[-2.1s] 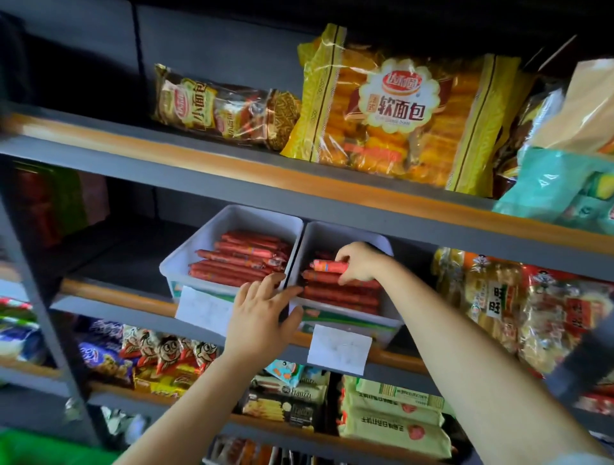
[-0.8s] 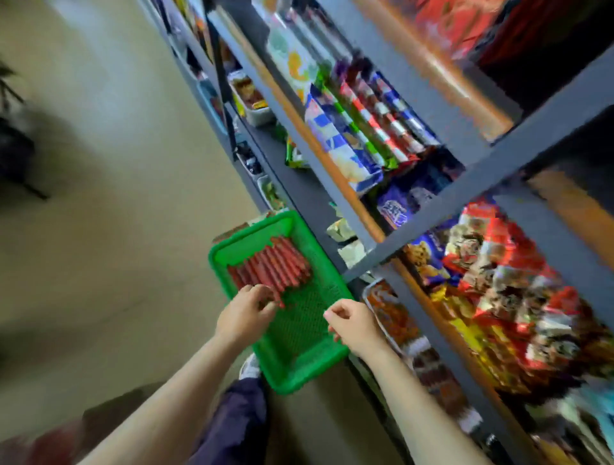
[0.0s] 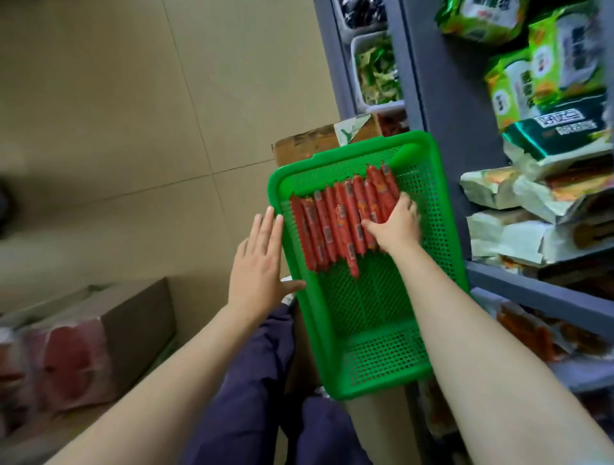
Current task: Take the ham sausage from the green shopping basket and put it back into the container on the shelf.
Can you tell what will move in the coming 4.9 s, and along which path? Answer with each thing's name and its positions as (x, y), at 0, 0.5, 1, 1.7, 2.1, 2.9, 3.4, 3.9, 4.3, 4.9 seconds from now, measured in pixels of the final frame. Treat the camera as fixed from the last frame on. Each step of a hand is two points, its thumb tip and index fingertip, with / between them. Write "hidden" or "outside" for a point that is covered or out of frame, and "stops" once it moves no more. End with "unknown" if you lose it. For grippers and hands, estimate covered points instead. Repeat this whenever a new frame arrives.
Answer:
bunch of red ham sausages: (363, 211) (363, 211) (341, 215) (434, 342) hidden hidden hidden hidden hidden hidden
left hand: (304, 288)/(274, 219) (305, 287)/(273, 216) (304, 284)/(275, 214) (413, 298)/(411, 293) unknown
right hand: (362, 222)/(406, 195) (331, 231)/(385, 210) (327, 236)/(352, 228) (396, 346)/(386, 299) unknown

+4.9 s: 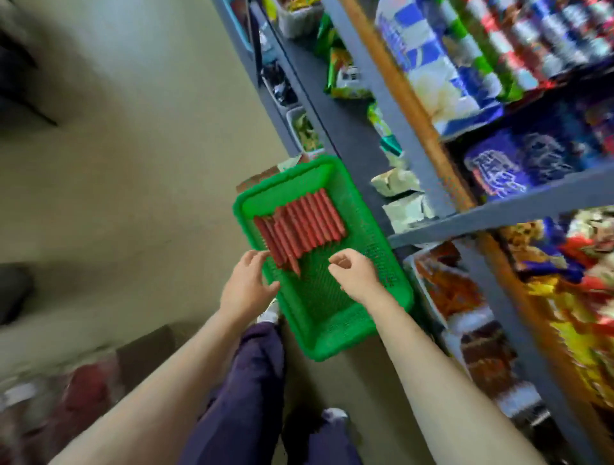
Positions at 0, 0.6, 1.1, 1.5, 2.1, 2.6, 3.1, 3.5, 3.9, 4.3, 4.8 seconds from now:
bunch of red ham sausages: (284, 240) (278, 231) (274, 241) (277, 248) (366, 308) hidden hidden hidden hidden hidden hidden
left hand: (279, 281)/(267, 252) (260, 266)/(236, 224) (258, 269)/(236, 225) (260, 263)/(237, 222) (351, 227)/(359, 228) unknown
right hand: (331, 270)/(329, 265) (269, 241)/(291, 230) (264, 248)/(277, 241) (265, 250)/(267, 247) (338, 293)/(334, 284) unknown

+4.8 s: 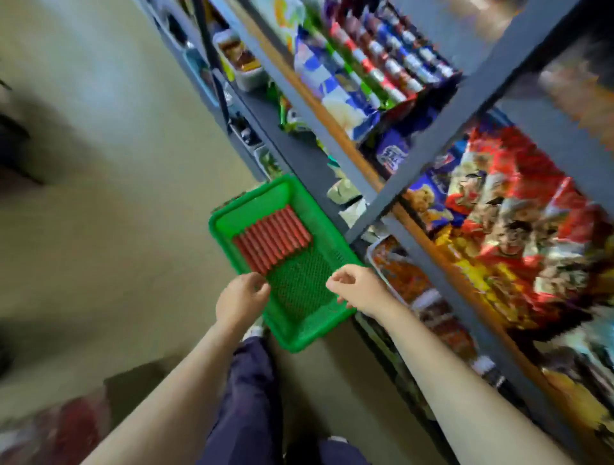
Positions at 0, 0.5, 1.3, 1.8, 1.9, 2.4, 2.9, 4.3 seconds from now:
bunch of red ham sausages: (257, 249) (257, 249) (249, 251) (253, 246) (254, 242) (323, 262) hidden hidden
left hand: (267, 285)/(267, 285) (240, 271)/(212, 235) (232, 277)/(213, 239) (235, 274)/(213, 236) (237, 271)/(213, 235) (333, 233)/(340, 239) unknown
right hand: (329, 285)/(333, 287) (252, 251)/(269, 240) (242, 261)/(255, 257) (246, 258)/(248, 254) (244, 254)/(248, 253) (307, 283)/(306, 269) outside outside

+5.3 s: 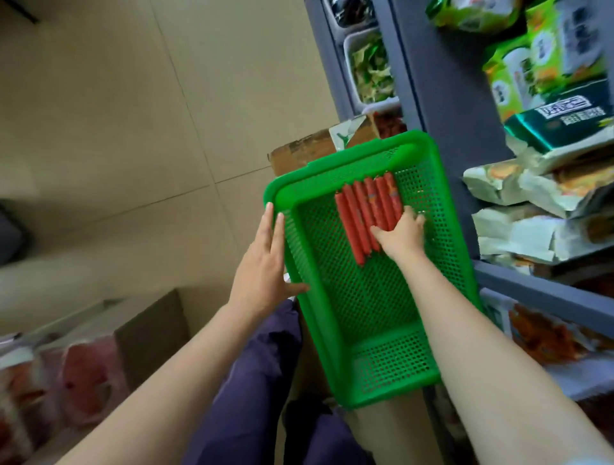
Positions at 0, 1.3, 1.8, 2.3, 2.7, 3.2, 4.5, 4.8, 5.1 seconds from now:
bunch of red ham sausages: (378, 209) (326, 225) (393, 279) hidden hidden hidden hidden hidden hidden
left hand: (308, 295)/(277, 219) (310, 292)/(274, 214) (337, 260)/(329, 242) unknown
right hand: (369, 229)/(405, 214) (319, 245)/(340, 235) (363, 300)/(359, 278) unknown

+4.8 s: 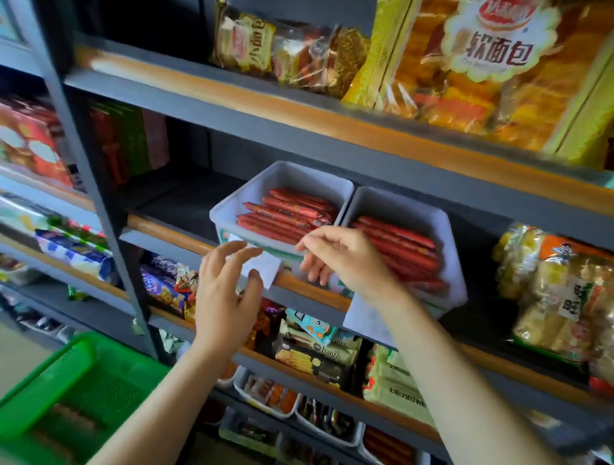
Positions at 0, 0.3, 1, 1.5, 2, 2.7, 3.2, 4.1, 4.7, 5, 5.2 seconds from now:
pair of red ham sausages: (65, 431) (65, 431) (65, 431) (49, 450) (29, 413) (266, 292) (407, 255) (380, 248) hidden hidden hidden
left hand: (253, 270)/(259, 252) (110, 372)/(115, 368) (17, 459)/(11, 463) (17, 459)/(13, 464) (21, 396)/(25, 406) (255, 282)/(258, 294) (352, 280)/(329, 253) (341, 276)/(330, 257) (331, 257)/(330, 249) stops
right hand: (306, 241)/(298, 251) (153, 346)/(150, 358) (65, 433)/(83, 415) (40, 460)/(49, 456) (17, 415)/(19, 421) (316, 284)/(312, 286) (443, 251)/(442, 251) (389, 259)/(405, 265) (375, 260)/(397, 230) (370, 282)/(380, 231) (370, 270)/(383, 224)

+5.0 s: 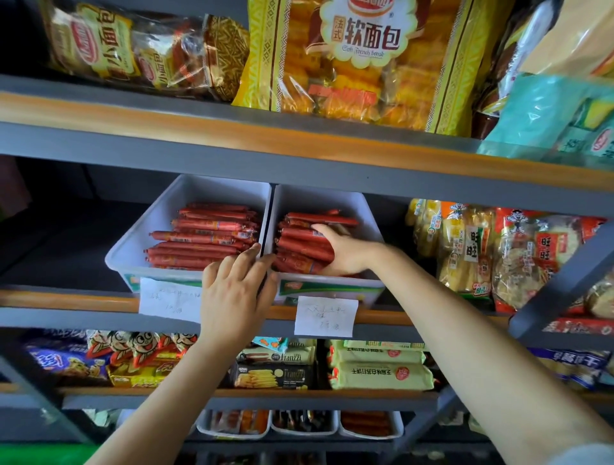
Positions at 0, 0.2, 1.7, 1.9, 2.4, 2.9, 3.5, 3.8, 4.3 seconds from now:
right hand: (314, 279)/(311, 225) (311, 267)/(312, 217) (296, 262)/(296, 217) (310, 242)/(318, 226) (319, 264)/(320, 237) (305, 251)/(296, 232) (316, 251)/(319, 230) (307, 252)/(321, 210) (297, 219)/(321, 198)

